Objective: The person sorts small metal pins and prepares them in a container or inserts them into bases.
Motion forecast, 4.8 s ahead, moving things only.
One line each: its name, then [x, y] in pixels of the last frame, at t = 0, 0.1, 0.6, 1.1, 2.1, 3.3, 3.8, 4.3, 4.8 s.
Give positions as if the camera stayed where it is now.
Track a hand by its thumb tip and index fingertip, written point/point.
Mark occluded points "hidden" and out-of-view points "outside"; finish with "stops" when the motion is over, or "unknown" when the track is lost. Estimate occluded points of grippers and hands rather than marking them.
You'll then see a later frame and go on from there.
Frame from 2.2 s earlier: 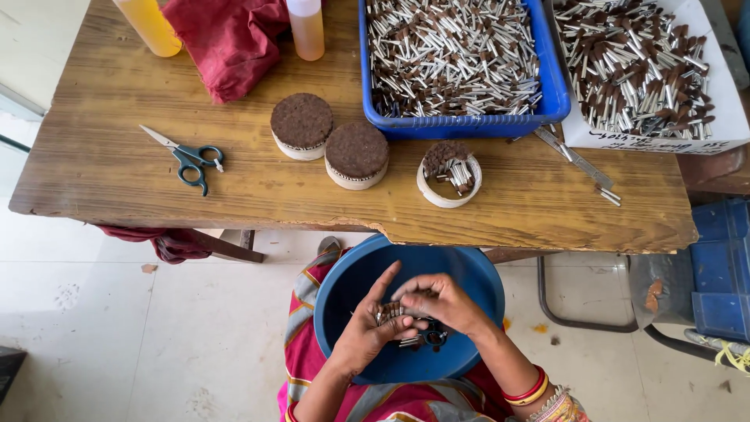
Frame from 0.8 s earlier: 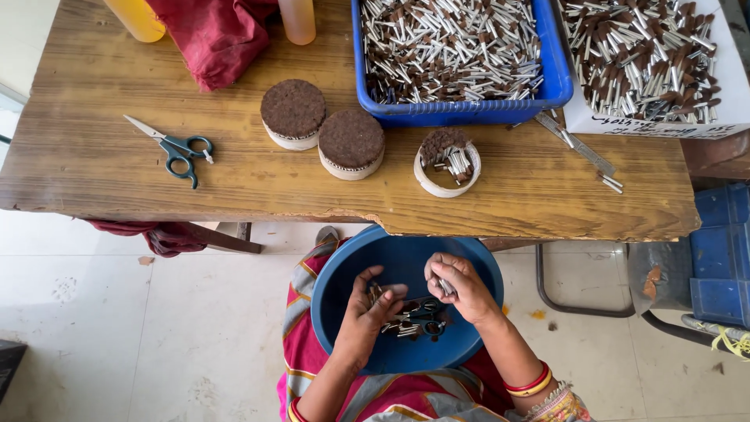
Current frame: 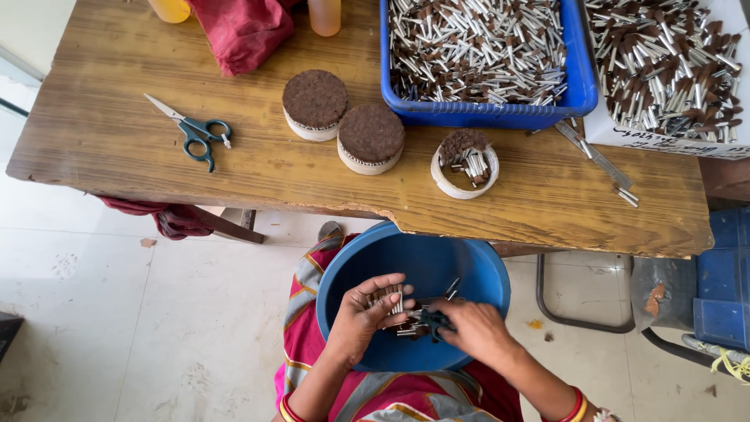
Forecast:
dark green-handled scissors: [431, 319] [446, 308] [435, 304] [430, 320] stops
small bunch of brown-tipped metal pins: [386, 300] [383, 299] [384, 307] [396, 303] [397, 303] [399, 303] [401, 306] hidden hidden
left hand: [394, 296]/[400, 275] [394, 296]/[398, 278] [404, 315]/[404, 268] [407, 308]/[398, 264] [415, 307]/[403, 258] [407, 311]/[393, 257] [408, 306]/[396, 251] [404, 250]/[405, 217] [440, 156]/[435, 144]
right hand: [445, 331]/[436, 306] [455, 328]/[447, 300] [462, 327]/[442, 297] [432, 310]/[424, 298] [419, 279]/[417, 289] [414, 280]/[412, 284] [401, 290]/[402, 294] [496, 74]/[524, 28] [445, 158]/[471, 163]

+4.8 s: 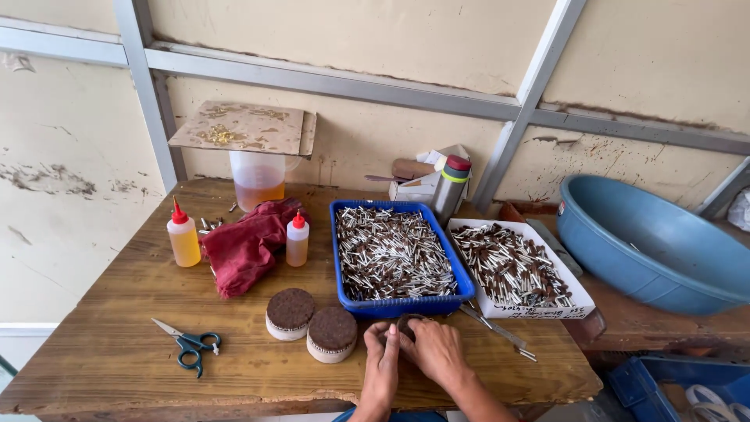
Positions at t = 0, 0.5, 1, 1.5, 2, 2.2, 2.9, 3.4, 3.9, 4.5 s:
thick bunch of brown-tipped metal pins: [407, 325] [402, 338] outside outside outside outside outside outside outside outside
left hand: [391, 331]/[387, 325] [380, 363]/[359, 339] outside/[387, 386] outside outside outside outside outside outside outside
right hand: [395, 331]/[415, 334] [391, 329]/[404, 329] outside outside outside outside outside outside outside outside

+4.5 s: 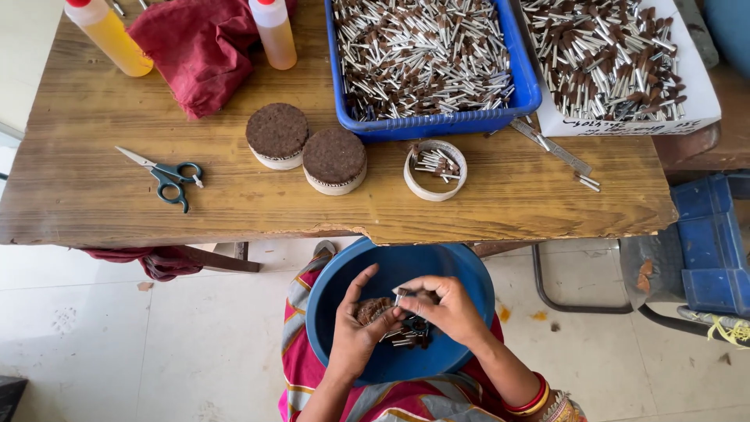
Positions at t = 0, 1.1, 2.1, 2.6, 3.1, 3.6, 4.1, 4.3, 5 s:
dark green-handled scissors: [417, 327] [417, 327] [417, 327] [417, 327] [417, 327] [417, 327] [424, 327] [441, 305] [427, 312]
left hand: [399, 311]/[377, 267] [392, 310]/[381, 273] [391, 313]/[377, 271] [390, 310]/[373, 269] [393, 313]/[380, 276] [384, 315]/[385, 289] [380, 307]/[383, 286] [383, 308]/[383, 285] [395, 329]/[391, 275]
right hand: [403, 301]/[401, 301] [402, 284]/[398, 283] [399, 294]/[397, 297] [393, 297]/[390, 296] [405, 284]/[402, 289] [419, 302]/[427, 311] [437, 334]/[426, 316] [457, 329]/[449, 299] [457, 334]/[433, 304]

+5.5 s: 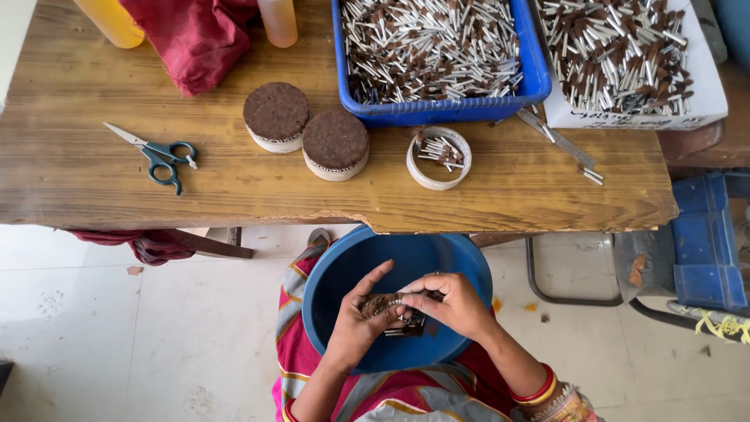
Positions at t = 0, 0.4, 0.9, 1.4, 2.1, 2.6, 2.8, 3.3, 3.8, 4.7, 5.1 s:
thick bunch of brown-tipped metal pins: [380, 306] [379, 306] [377, 307] [372, 305] [370, 302] [369, 303] [367, 304] [364, 299] [364, 306] [369, 301] [361, 302]
left hand: [401, 311]/[391, 265] [398, 312]/[387, 264] [398, 314]/[390, 266] [395, 304]/[391, 269] [390, 304]/[378, 261] [390, 304]/[380, 264] [390, 303]/[379, 263] [382, 302]/[371, 264] [382, 309]/[370, 263] [391, 305]/[379, 258] [382, 297]/[373, 262]
right hand: [412, 296]/[406, 291] [421, 280]/[415, 285] [420, 275]/[415, 285] [412, 275]/[409, 278] [413, 272]/[412, 282] [401, 276]/[397, 274] [408, 263]/[411, 275] [389, 284]/[389, 282] [393, 284]/[388, 272] [397, 280]/[392, 282] [384, 290]/[382, 287]

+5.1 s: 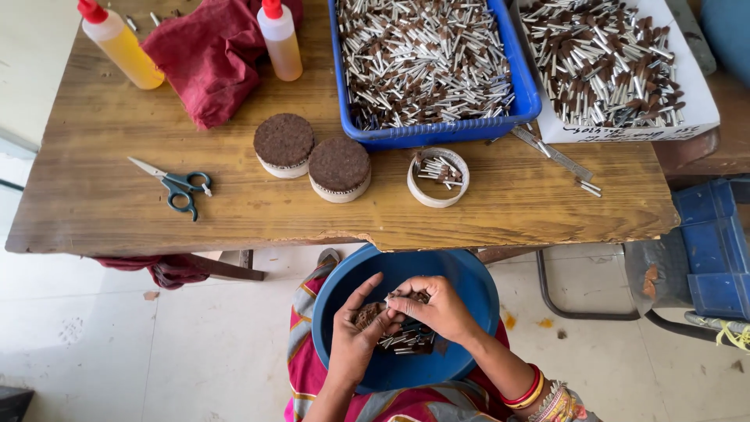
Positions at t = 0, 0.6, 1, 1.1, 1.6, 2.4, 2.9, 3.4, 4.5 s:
thick bunch of brown-tipped metal pins: [370, 316] [366, 315] [369, 327] [361, 327] [393, 314] [392, 324] [389, 317] [388, 314] [383, 313]
left hand: [391, 311]/[381, 277] [382, 307]/[373, 272] [362, 301]/[371, 295] [358, 297]/[364, 295] [413, 321]/[383, 265] [403, 318]/[387, 283] [408, 316]/[386, 273] [408, 316]/[391, 275] [402, 313]/[393, 281]
right hand: [393, 304]/[391, 302] [394, 289]/[391, 297] [389, 100]/[418, 40] [369, 168]/[381, 127] [427, 323]/[393, 320] [390, 355]/[366, 303] [411, 305]/[410, 306] [412, 297]/[411, 300] [412, 288]/[408, 288]

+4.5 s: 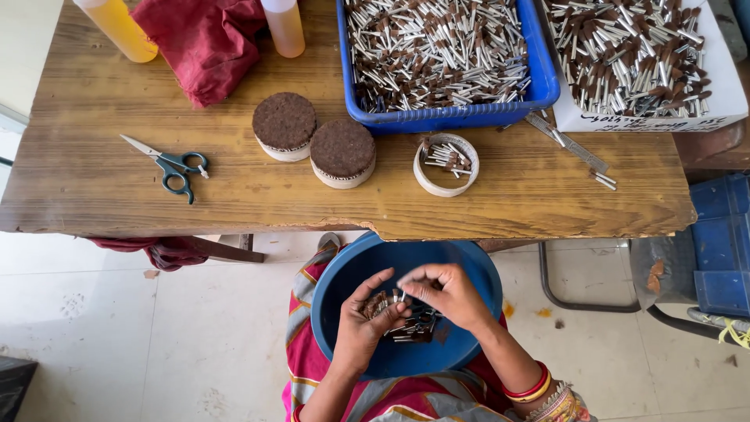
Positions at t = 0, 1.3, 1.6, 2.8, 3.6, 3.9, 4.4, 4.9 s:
dark green-handled scissors: [422, 319] [440, 304] [430, 307] [422, 325] stops
left hand: [400, 305]/[392, 271] [384, 303]/[381, 270] [395, 316]/[391, 272] [405, 312]/[393, 265] [396, 302]/[389, 272] [404, 309]/[397, 275] stops
right hand: [411, 280]/[406, 279] [464, 328]/[449, 292] [459, 330]/[439, 296] [424, 281]/[420, 287] [415, 278]/[411, 287] [415, 283]/[403, 296] [416, 283]/[413, 290] [411, 284]/[408, 290]

